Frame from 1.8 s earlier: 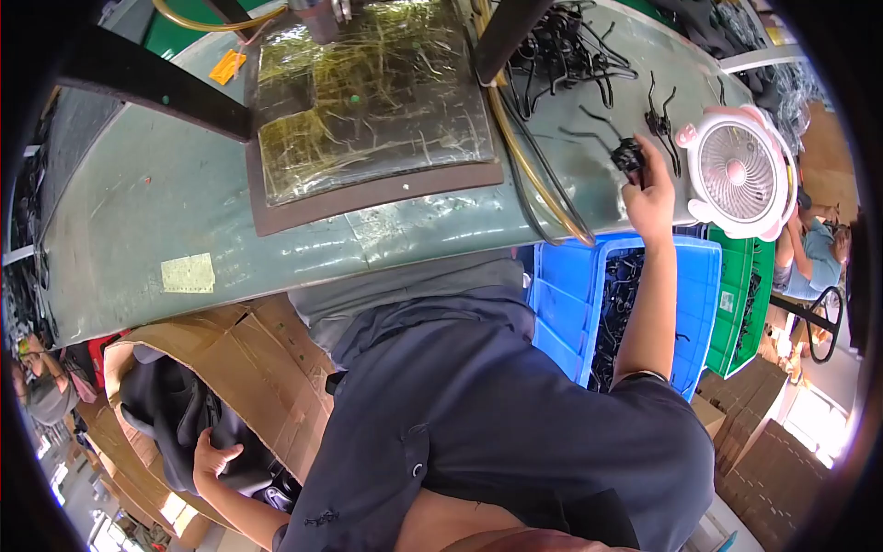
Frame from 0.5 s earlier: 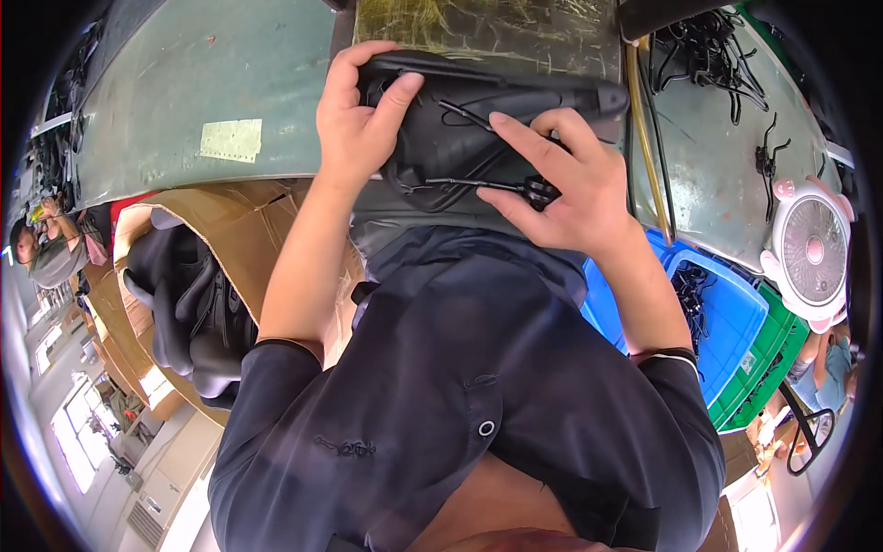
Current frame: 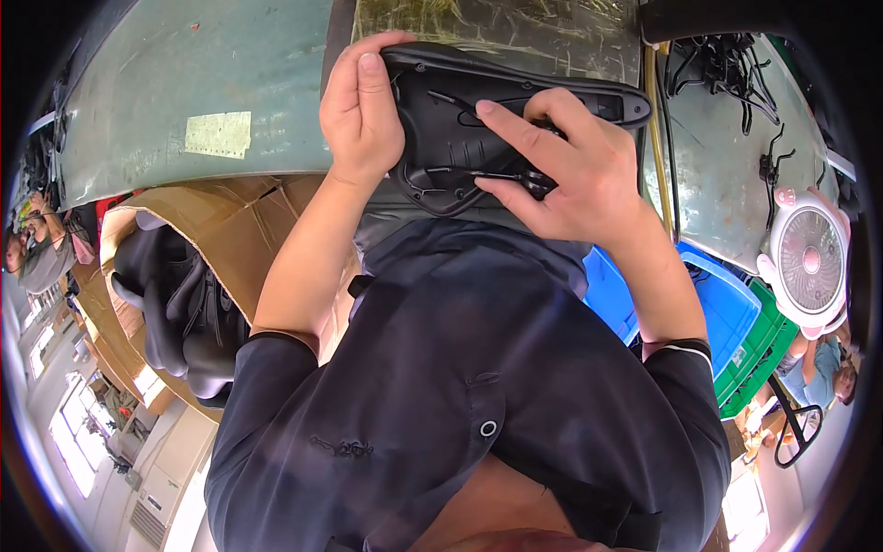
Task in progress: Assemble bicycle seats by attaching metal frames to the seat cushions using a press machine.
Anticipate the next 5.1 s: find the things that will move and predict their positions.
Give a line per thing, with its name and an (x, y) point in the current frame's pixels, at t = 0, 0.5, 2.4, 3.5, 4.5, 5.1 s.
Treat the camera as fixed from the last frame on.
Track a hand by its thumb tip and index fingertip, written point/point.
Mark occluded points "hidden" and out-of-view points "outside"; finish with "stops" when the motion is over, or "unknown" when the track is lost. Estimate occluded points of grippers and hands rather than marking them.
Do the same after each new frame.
black bicycle seat: (476, 117) (471, 111) (739, 159) hidden hidden hidden
black metal seat rail frame: (527, 174) (502, 141) hidden hidden hidden hidden
black bicycle seat: hidden hidden hidden (191, 279) (143, 285) (442, 97)
black metal seat rail frame: (768, 168) (768, 168) (768, 168) (755, 165) (767, 191) (702, 205)
left hand: (364, 53)/(396, 38) (382, 49)/(408, 39) (626, 84)/(622, 66) (215, 269)/(201, 284) (134, 333)/(127, 332) (359, 130)/(300, 89)
right hand: (499, 178)/(488, 107) (476, 164)/(445, 99) (672, 152)/(713, 129) (768, 182)/(758, 170) (762, 181)/(776, 175) (656, 178)/(711, 128)

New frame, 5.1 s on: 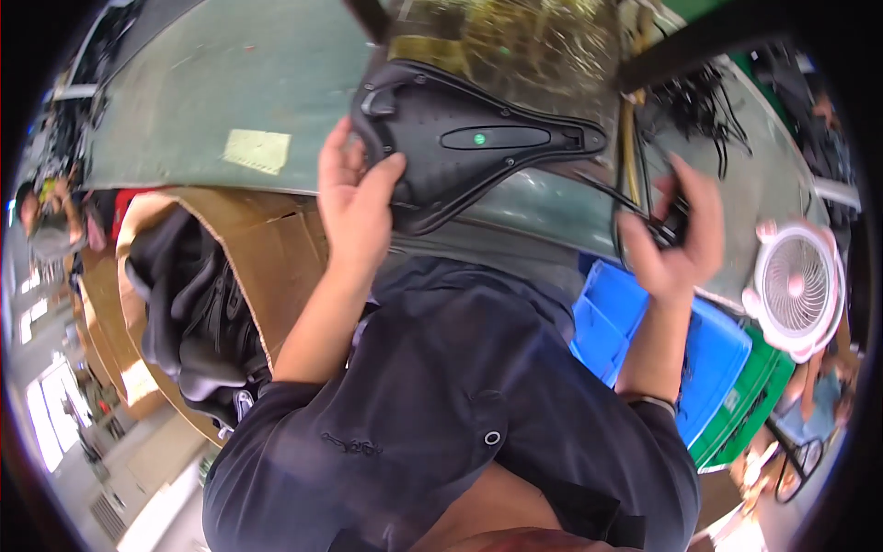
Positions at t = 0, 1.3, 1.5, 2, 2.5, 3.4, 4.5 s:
black bicycle seat: (455, 141) (486, 176) (506, 177) (523, 56) (517, 36) (644, 223) hidden
black metal seat rail frame: (662, 224) (516, 194) (546, 183) (574, 33) (566, 5) (655, 164) hidden
left hand: (387, 158)/(344, 117) (441, 104)/(458, 97) (482, 144)/(488, 110) (500, 63)/(482, 67) (495, 36)/(481, 43) (556, 123)/(571, 111) (221, 315)/(202, 302)
right hand: (627, 209)/(669, 159) (487, 208)/(484, 154) (509, 194)/(496, 139) (530, 86)/(569, 38) (532, 56)/(565, 9) (656, 199)/(648, 167) (734, 160)/(744, 152)

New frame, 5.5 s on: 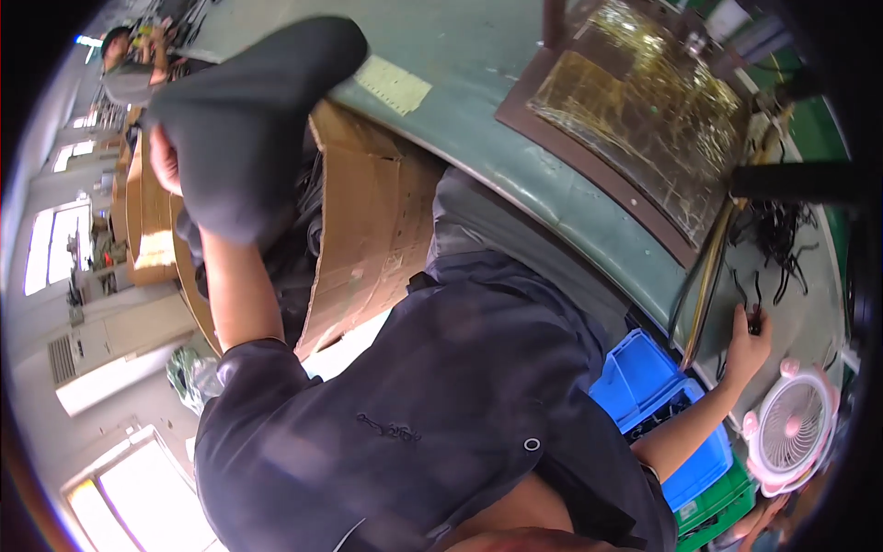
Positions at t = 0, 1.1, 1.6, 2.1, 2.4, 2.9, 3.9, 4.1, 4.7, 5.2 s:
black bicycle seat: (248, 124) (612, 185) (601, 198) (598, 196) (610, 214) (657, 135) (657, 190) (767, 315) hidden hidden
black metal seat rail frame: (753, 317) (699, 311) (628, 250) (620, 231) (633, 227) (675, 112) (687, 141) hidden hidden hidden
left hand: (148, 139)/(187, 81) (608, 139)/(616, 104) (572, 100)/(590, 103) (578, 105)/(594, 109) (597, 161)/(617, 134) (638, 132)/(629, 127) (636, 149)/(651, 126) (707, 202)/(708, 206) (260, 119)/(256, 113) (289, 215)/(274, 189)
right hand: (742, 306)/(752, 306) (664, 294)/(716, 262) (601, 242)/(630, 197) (597, 231)/(609, 179) (614, 232)/(614, 180) (669, 154)/(713, 131) (692, 237)/(738, 199) (720, 282)/(740, 269) (771, 253)/(771, 238) (812, 295)/(814, 288)

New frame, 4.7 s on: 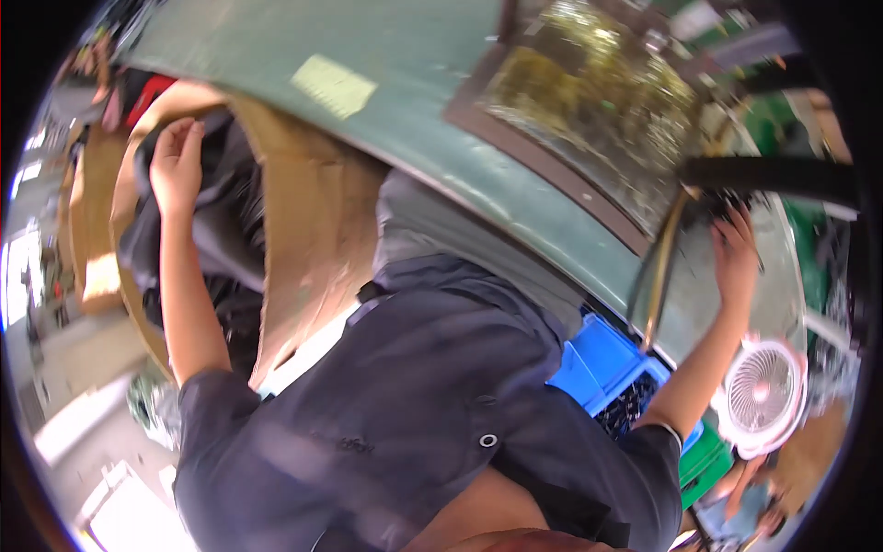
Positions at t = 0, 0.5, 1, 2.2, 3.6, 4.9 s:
black bicycle seat: (221, 235) (219, 252) (234, 32) (568, 215) (626, 113) (696, 250)
black metal seat rail frame: hidden hidden (693, 302) (582, 268) (625, 74) hidden
left hand: (197, 137)/(192, 131) (231, 235)/(213, 209) (213, 89)/(132, 65) (536, 134)/(545, 126) (591, 95)/(576, 93) (630, 131)/(609, 168)
right hand: (720, 229)/(719, 216) (766, 266)/(767, 259) (679, 307)/(699, 283) (557, 257)/(591, 215) (613, 119)/(634, 108) (643, 293)/(673, 292)

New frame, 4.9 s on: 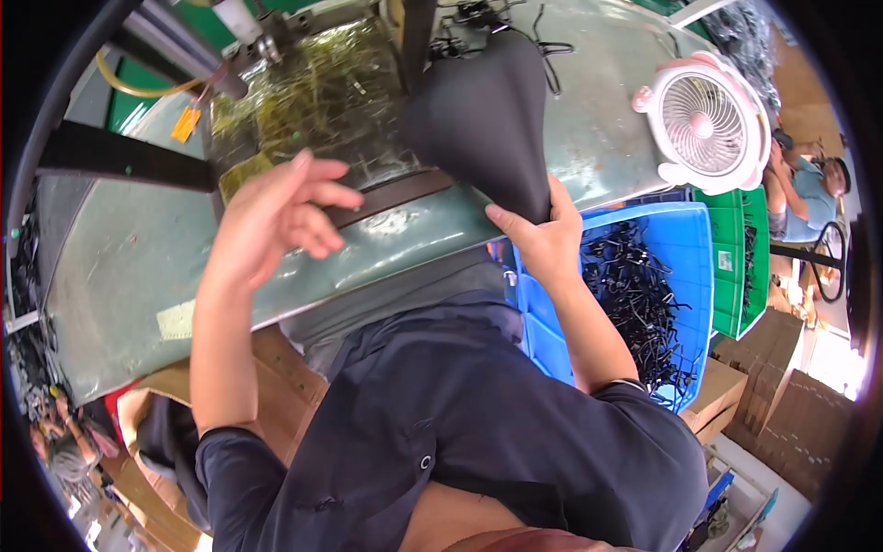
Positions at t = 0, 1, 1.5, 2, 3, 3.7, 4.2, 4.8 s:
black bicycle seat: hidden (203, 440) (207, 450) (130, 393) (355, 242) (340, 262) (350, 252) (294, 140)
black metal seat rail frame: hidden (526, 25) (557, 133) (543, 144) (407, 252) (377, 277) (371, 230) (284, 100)
left hand: (294, 151)/(339, 174) (230, 422)/(214, 430) (241, 425)/(223, 432) (179, 421)/(163, 426) (293, 219)/(276, 204) (252, 227)/(281, 215) (323, 237)/(305, 218) (285, 143)/(274, 154)
right hand: (488, 207)/(519, 169) (574, 20)/(574, 8) (599, 144)/(598, 135) (535, 162)/(526, 121) (394, 268)/(360, 219) (373, 289)/(326, 252) (366, 243)/(308, 220) (313, 138)/(316, 104)

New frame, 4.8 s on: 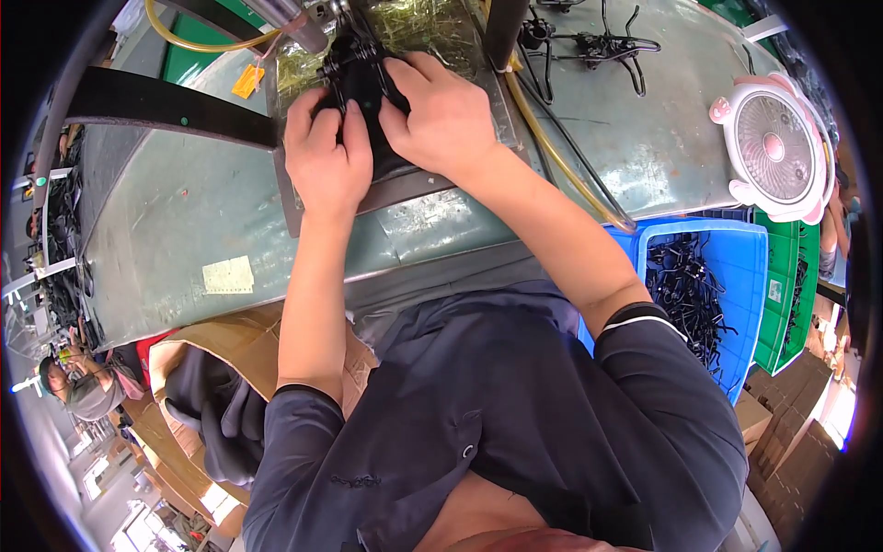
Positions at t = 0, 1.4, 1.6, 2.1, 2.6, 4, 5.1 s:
black bicycle seat: hidden hidden hidden hidden hidden (346, 266) (415, 246)
black metal seat rail frame: hidden hidden hidden (597, 47) (600, 134) (627, 118) (446, 266)
left hand: (355, 106)/(343, 117) (342, 220)/(346, 206) (178, 294)/(179, 283) (248, 361)/(241, 353) (271, 280)/(260, 264) (303, 242)/(295, 211) (330, 206)/(341, 192)
right hand: (386, 104)/(391, 69) outside (550, 13)/(553, 1) (594, 56)/(605, 36) (592, 144)/(602, 110) (608, 124)/(624, 103) (430, 280)/(397, 234)

